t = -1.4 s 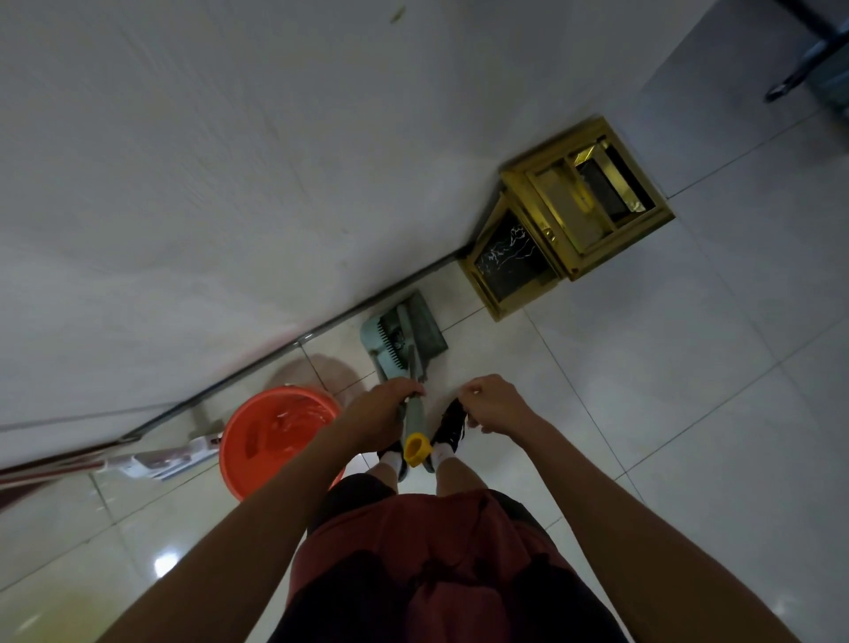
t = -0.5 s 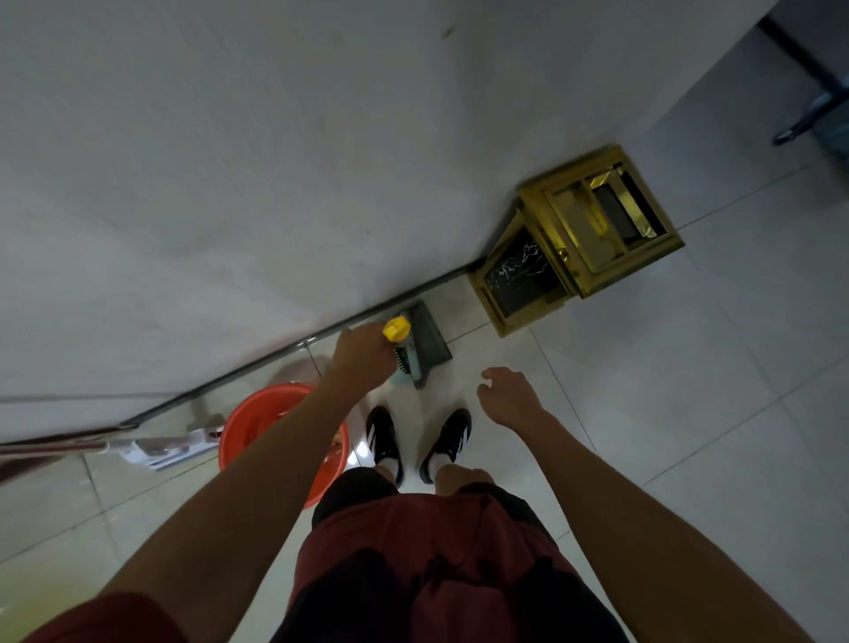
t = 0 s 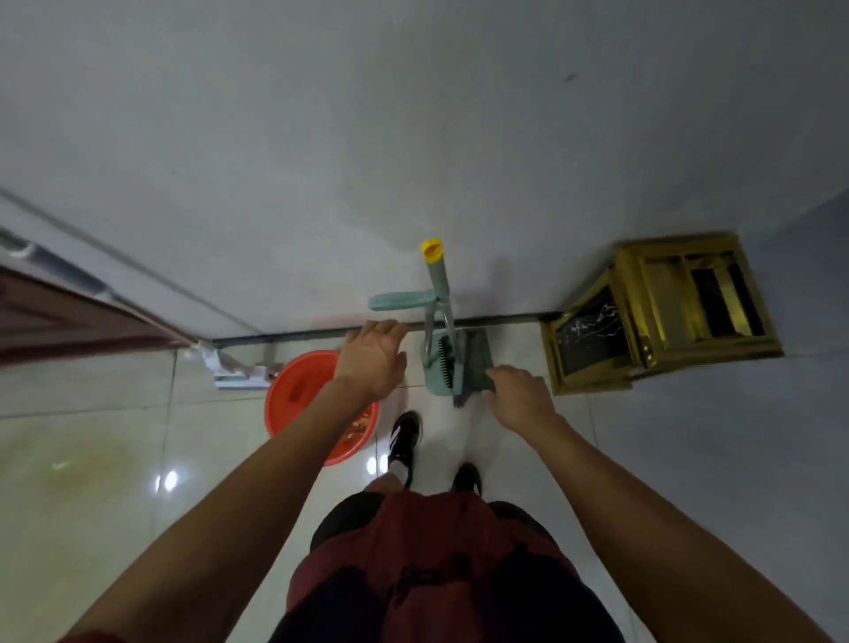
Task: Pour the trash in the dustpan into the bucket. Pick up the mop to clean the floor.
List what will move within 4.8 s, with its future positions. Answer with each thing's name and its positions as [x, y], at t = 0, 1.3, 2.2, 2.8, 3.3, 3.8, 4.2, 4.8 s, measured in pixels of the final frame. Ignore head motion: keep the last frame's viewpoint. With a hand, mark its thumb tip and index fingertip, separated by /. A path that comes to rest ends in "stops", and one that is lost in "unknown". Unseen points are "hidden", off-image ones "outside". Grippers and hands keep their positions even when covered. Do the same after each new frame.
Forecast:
white sponge mop with metal pole: [66, 272] [66, 272] [65, 266] [30, 376] [67, 580] [152, 637] outside outside
left hand: [402, 355]/[407, 326] outside [18, 287]/[26, 268] [3, 400]/[6, 387] [50, 608]/[62, 573] outside outside outside
right hand: [487, 388]/[488, 378] [71, 404]/[89, 386] outside outside outside outside outside outside

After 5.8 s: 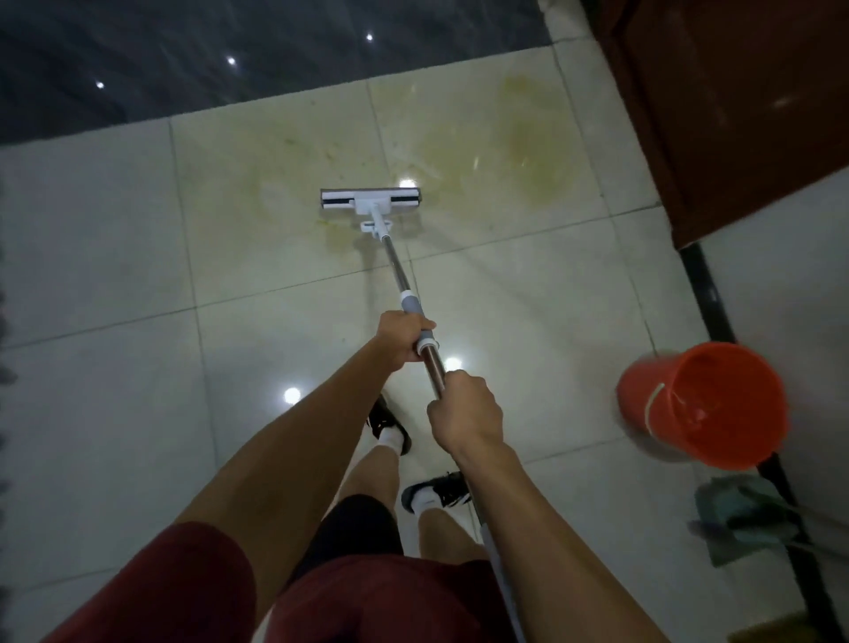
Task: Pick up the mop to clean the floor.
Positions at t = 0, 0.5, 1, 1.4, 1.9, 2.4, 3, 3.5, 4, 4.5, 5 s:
white sponge mop with metal pole: [414, 314] [274, 277] [263, 259] [272, 233] [196, 154] [96, 66] [106, 112] [166, 254] [164, 278] [88, 182] [28, 136]
left hand: [437, 329]/[425, 331] [306, 290]/[303, 295] [297, 268]/[297, 273] [304, 246]/[299, 250] [228, 172]/[224, 176] [128, 82]/[129, 88] [136, 126]/[142, 139] [197, 262]/[202, 270] [194, 283]/[199, 290] [123, 191]/[125, 197] [60, 144]/[66, 155]
right hand: [443, 399]/[446, 393] [297, 330]/[308, 330] [286, 300]/[289, 303] [299, 272]/[300, 276] [213, 186]/[212, 192] [105, 96]/[110, 103] [108, 142]/[126, 131] [178, 295]/[188, 277] [182, 318]/[189, 297] [103, 208]/[114, 199] [50, 163]/[61, 160]

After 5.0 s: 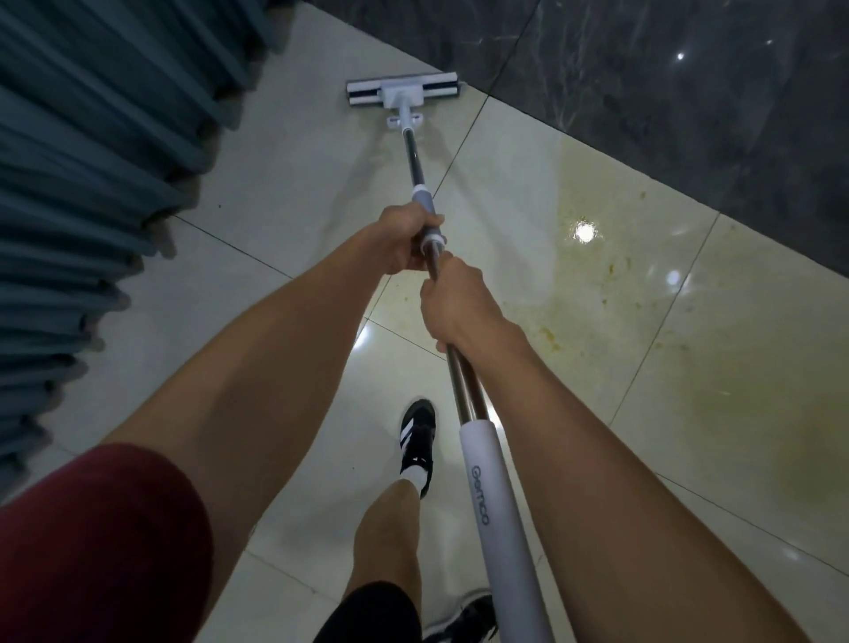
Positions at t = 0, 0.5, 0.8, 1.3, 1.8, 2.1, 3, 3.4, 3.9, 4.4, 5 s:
white sponge mop with metal pole: [424, 206] [468, 405] [516, 551] [461, 481] [363, 365] [384, 433] outside outside [539, 548] outside outside
left hand: [443, 223]/[435, 231] [486, 409]/[479, 415] [531, 541]/[522, 540] [483, 479]/[477, 484] [390, 364]/[385, 372] [408, 427]/[402, 431] outside outside [548, 546]/[541, 550] outside outside
right hand: [433, 286]/[438, 265] [494, 515]/[491, 461] outside/[554, 626] [511, 597]/[506, 560] [392, 456]/[392, 429] [411, 539]/[407, 499] outside outside outside/[537, 633] outside outside

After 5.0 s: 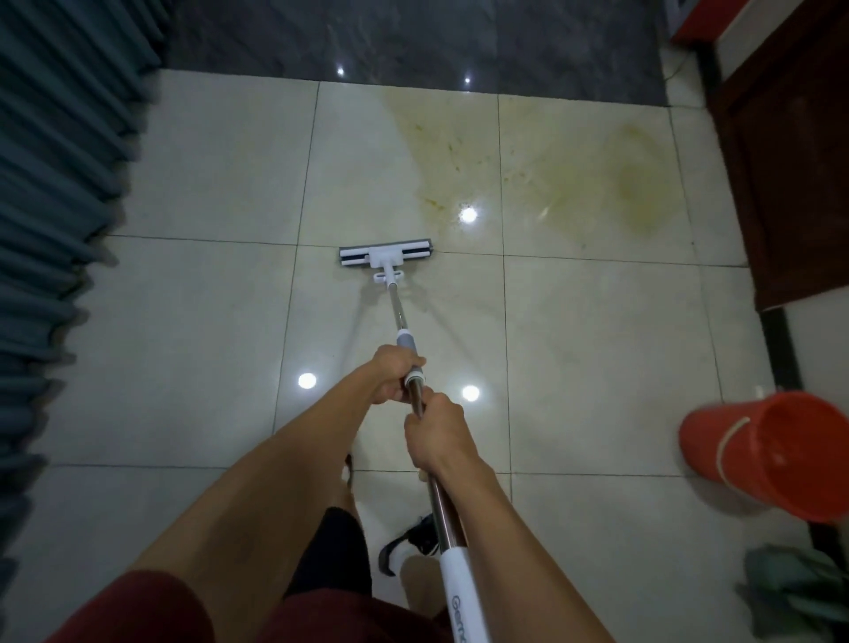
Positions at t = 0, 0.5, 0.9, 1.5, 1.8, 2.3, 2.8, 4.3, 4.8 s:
white sponge mop with metal pole: [407, 347] [319, 344] [269, 382] [310, 326] [351, 239] [408, 121] [439, 32] [432, 1] outside
left hand: [424, 364]/[416, 367] [340, 370]/[336, 370] [292, 407]/[291, 407] [327, 349]/[322, 350] [364, 266]/[361, 267] [416, 149]/[411, 152] [446, 60]/[441, 68] [448, 29]/[436, 50] [416, 18]/[415, 25]
right hand: [419, 415]/[412, 400] [282, 417]/[282, 400] [211, 464]/[223, 437] [267, 383]/[275, 367] [318, 276]/[325, 269] [392, 142]/[395, 143] [427, 44]/[427, 51] [408, 53]/[414, 57] [382, 22]/[389, 21]

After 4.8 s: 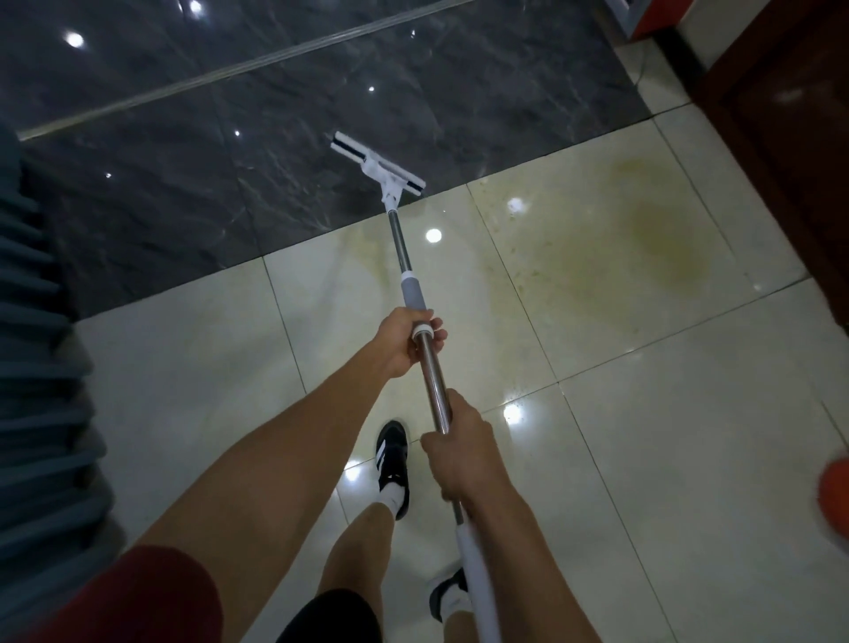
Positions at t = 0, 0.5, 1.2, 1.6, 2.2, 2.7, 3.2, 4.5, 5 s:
white sponge mop with metal pole: [413, 294] [371, 299] [397, 440] [415, 559] [332, 384] [304, 512] outside [460, 558] [499, 417]
left hand: [435, 318]/[435, 321] [393, 320]/[390, 324] [419, 457]/[416, 457] [439, 573]/[432, 573] [360, 396]/[358, 401] [335, 522]/[331, 523] outside [468, 576]/[458, 568] [506, 444]/[493, 438]
right hand: [437, 434]/[436, 408] [382, 392]/[397, 369] [411, 573]/[428, 524] outside [322, 487]/[335, 466] outside/[306, 615] outside outside [473, 535]/[489, 504]

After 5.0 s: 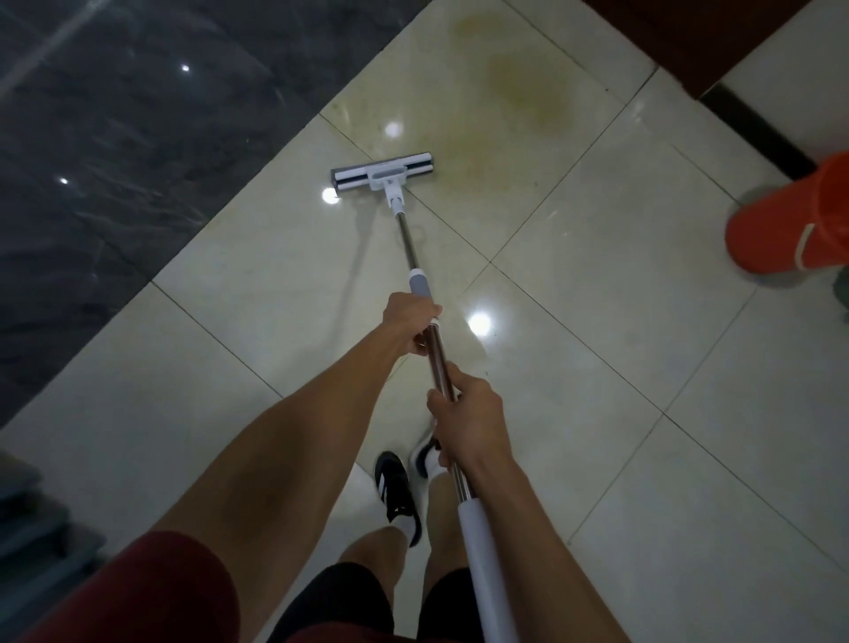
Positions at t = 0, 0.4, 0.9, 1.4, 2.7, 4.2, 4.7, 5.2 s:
white sponge mop with metal pole: [421, 288] [419, 186] [361, 22] [345, 15] [427, 187] [394, 104] [415, 32] outside
left hand: [443, 312]/[431, 315] [438, 219]/[430, 224] [383, 65]/[377, 77] [365, 61]/[360, 71] [436, 228]/[428, 230] [402, 152]/[394, 159] [427, 81]/[418, 94] outside
right hand: [437, 389]/[442, 361] [438, 264]/[440, 247] [361, 71]/[364, 71] [335, 63]/[345, 69] [394, 255]/[418, 245] [363, 161]/[379, 157] [394, 73]/[398, 77] outside

